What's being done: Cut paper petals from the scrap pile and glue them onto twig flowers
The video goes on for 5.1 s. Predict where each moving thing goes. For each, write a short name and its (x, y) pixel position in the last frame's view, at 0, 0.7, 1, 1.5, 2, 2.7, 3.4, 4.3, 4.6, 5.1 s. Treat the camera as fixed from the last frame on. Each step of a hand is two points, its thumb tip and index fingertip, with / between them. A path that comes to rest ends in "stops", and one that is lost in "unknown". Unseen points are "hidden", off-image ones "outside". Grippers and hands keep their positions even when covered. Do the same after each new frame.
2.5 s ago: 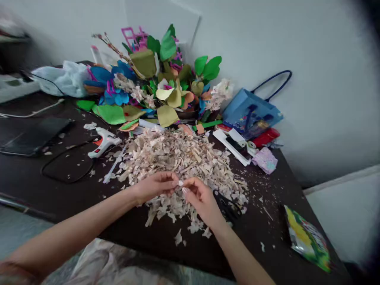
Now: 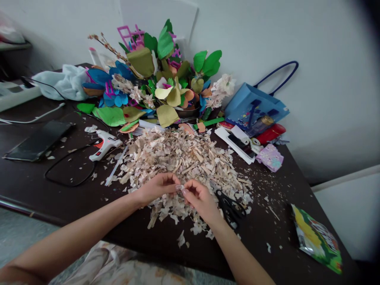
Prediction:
small pale paper petal: (181, 187) (180, 186) (180, 186) (180, 188) (181, 189) (180, 188) (181, 187) (178, 189) (160, 188) (121, 164)
black scissors: (229, 206) (228, 205) (229, 207) (219, 223) (216, 225) (216, 222) (218, 222) (217, 201) stops
left hand: (184, 188)/(179, 189) (180, 186)/(178, 186) (181, 186)/(178, 187) (180, 188)/(178, 189) (181, 189)/(177, 189) (180, 187)/(177, 187) (180, 186)/(177, 188) (180, 189)/(177, 190) (160, 188)/(159, 191) (103, 145)/(96, 143)
right hand: (181, 189)/(184, 194) (233, 215)/(236, 213) (236, 215)/(238, 215) (218, 249)/(218, 232) (218, 251)/(221, 239) (222, 245)/(220, 238) (222, 237)/(221, 238) (181, 190)/(180, 191) (162, 186)/(166, 191) (119, 163)/(127, 168)

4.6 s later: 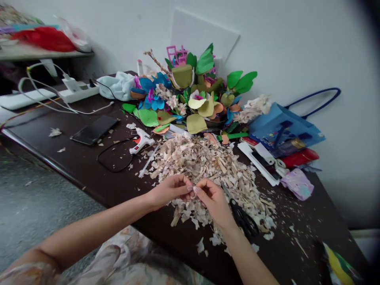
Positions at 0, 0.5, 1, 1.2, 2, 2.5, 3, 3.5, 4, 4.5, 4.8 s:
small pale paper petal: (194, 188) (166, 160) (167, 160) (171, 160) (172, 154) stops
white hot glue gun: (142, 139) (142, 138) (142, 138) (133, 132) (132, 154) (137, 159) (136, 160) (134, 160) (134, 162) (127, 157) (124, 136)
left hand: (197, 188)/(192, 191) (145, 141)/(139, 138) (142, 145)/(137, 138) (133, 139)/(131, 133) (127, 167)/(128, 179) (130, 172)/(135, 180) (130, 173)/(138, 178) (129, 174)/(135, 179) (129, 176)/(134, 182) (123, 171)/(125, 173) (126, 146)/(124, 142)
right hand: (196, 188)/(197, 193) (166, 159)/(170, 164) (166, 161)/(169, 166) (171, 159)/(174, 164) (173, 154)/(177, 160) (175, 154)/(180, 160) (175, 154)/(179, 160) (175, 154)/(179, 161) (174, 155)/(177, 161) (175, 155)/(179, 160) (178, 154)/(181, 159)

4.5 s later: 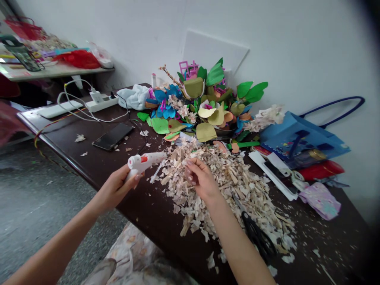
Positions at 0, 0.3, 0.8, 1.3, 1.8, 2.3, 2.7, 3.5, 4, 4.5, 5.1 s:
small pale paper petal: (184, 162) (186, 161) (190, 159) (193, 158) (194, 157) (198, 157) (202, 157) (225, 155) (212, 155) (209, 155) (209, 156)
white hot glue gun: (143, 162) (140, 142) (145, 142) (145, 140) (147, 144) stops
twig with pale paper flowers: hidden hidden hidden hidden hidden hidden hidden (223, 134) (217, 133) (210, 134) (209, 134)
left hand: (139, 176)/(140, 178) (141, 152)/(139, 148) (148, 150)/(144, 144) (146, 150)/(143, 148) (145, 152)/(142, 150) (157, 157)/(157, 145) (167, 148)/(169, 149) (202, 156)/(199, 160) (205, 161)/(199, 163) (202, 164)/(196, 166) (202, 164)/(196, 166)
right hand: (188, 163)/(191, 168) (190, 162)/(194, 167) (194, 160)/(197, 166) (197, 159)/(199, 165) (198, 158)/(200, 165) (201, 158)/(203, 164) (206, 157)/(208, 164) (229, 155)/(226, 162) (216, 154)/(213, 161) (212, 154)/(211, 164) (211, 154)/(212, 165)

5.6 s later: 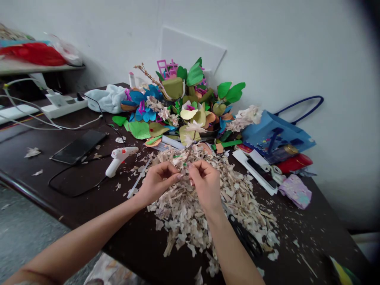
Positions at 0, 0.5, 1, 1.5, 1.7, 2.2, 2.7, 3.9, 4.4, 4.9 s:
twig with pale paper flowers: (188, 142) (188, 141) (188, 142) (188, 142) (188, 142) (187, 142) (186, 142) (183, 141) (181, 144) (180, 144)
left hand: (182, 176)/(177, 178) (182, 175)/(177, 178) (183, 176)/(177, 178) (183, 176)/(177, 178) (183, 175)/(177, 178) (182, 175)/(177, 177) (182, 175)/(176, 177) (178, 173)/(172, 175) (177, 175)/(172, 177) (174, 173)/(172, 175)
right hand: (190, 164)/(191, 176) (190, 164)/(193, 176) (189, 164)/(192, 175) (189, 164)/(189, 173) (189, 162)/(188, 172) (192, 160)/(187, 170) (192, 161)/(187, 170) (183, 171)/(183, 180) (178, 182)/(174, 174) (175, 183)/(170, 186)

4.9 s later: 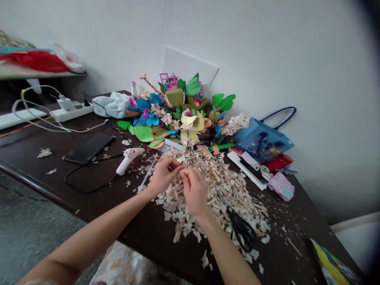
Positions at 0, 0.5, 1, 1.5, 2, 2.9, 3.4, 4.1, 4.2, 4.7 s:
twig with pale paper flowers: (186, 142) (189, 141) (193, 143) (191, 140) (180, 135) (171, 132) (161, 97) (182, 134) (182, 136) (178, 141)
left hand: (182, 167)/(180, 169) (184, 165)/(180, 168) (183, 168)/(180, 169) (182, 166)/(179, 168) (175, 160)/(173, 161) (169, 156)/(165, 157) (162, 126)/(156, 127) (167, 132)/(162, 133) (166, 136)/(163, 137) (164, 138)/(160, 141)
right hand: (185, 174)/(179, 177) (232, 188)/(227, 191) (223, 186)/(219, 188) (225, 183)/(219, 191) (217, 189)/(218, 182) (217, 189)/(213, 188) stops

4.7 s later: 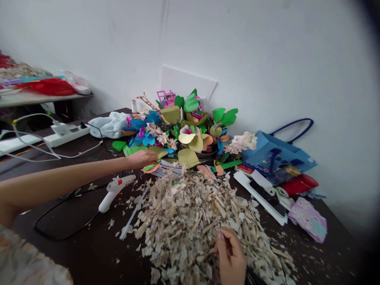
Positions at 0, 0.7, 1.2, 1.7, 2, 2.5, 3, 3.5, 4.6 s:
twig with pale paper flowers: (175, 165) (175, 160) (174, 161) (174, 162) (174, 163) (172, 164) (167, 169) (163, 182) hidden
left hand: (158, 162)/(155, 165) (158, 161)/(156, 162) (157, 162)/(155, 162) (156, 161)/(154, 162) (156, 161)/(154, 163) (156, 162)/(153, 164) (150, 156)/(148, 155) (129, 197)/(127, 194) outside
right hand: (218, 236)/(216, 233) (218, 236)/(216, 233) (219, 235)/(216, 233) (220, 236)/(217, 234) (220, 236)/(217, 233) (220, 236)/(217, 234) (219, 238)/(217, 235) (218, 243)/(213, 242) (219, 252)/(218, 251)

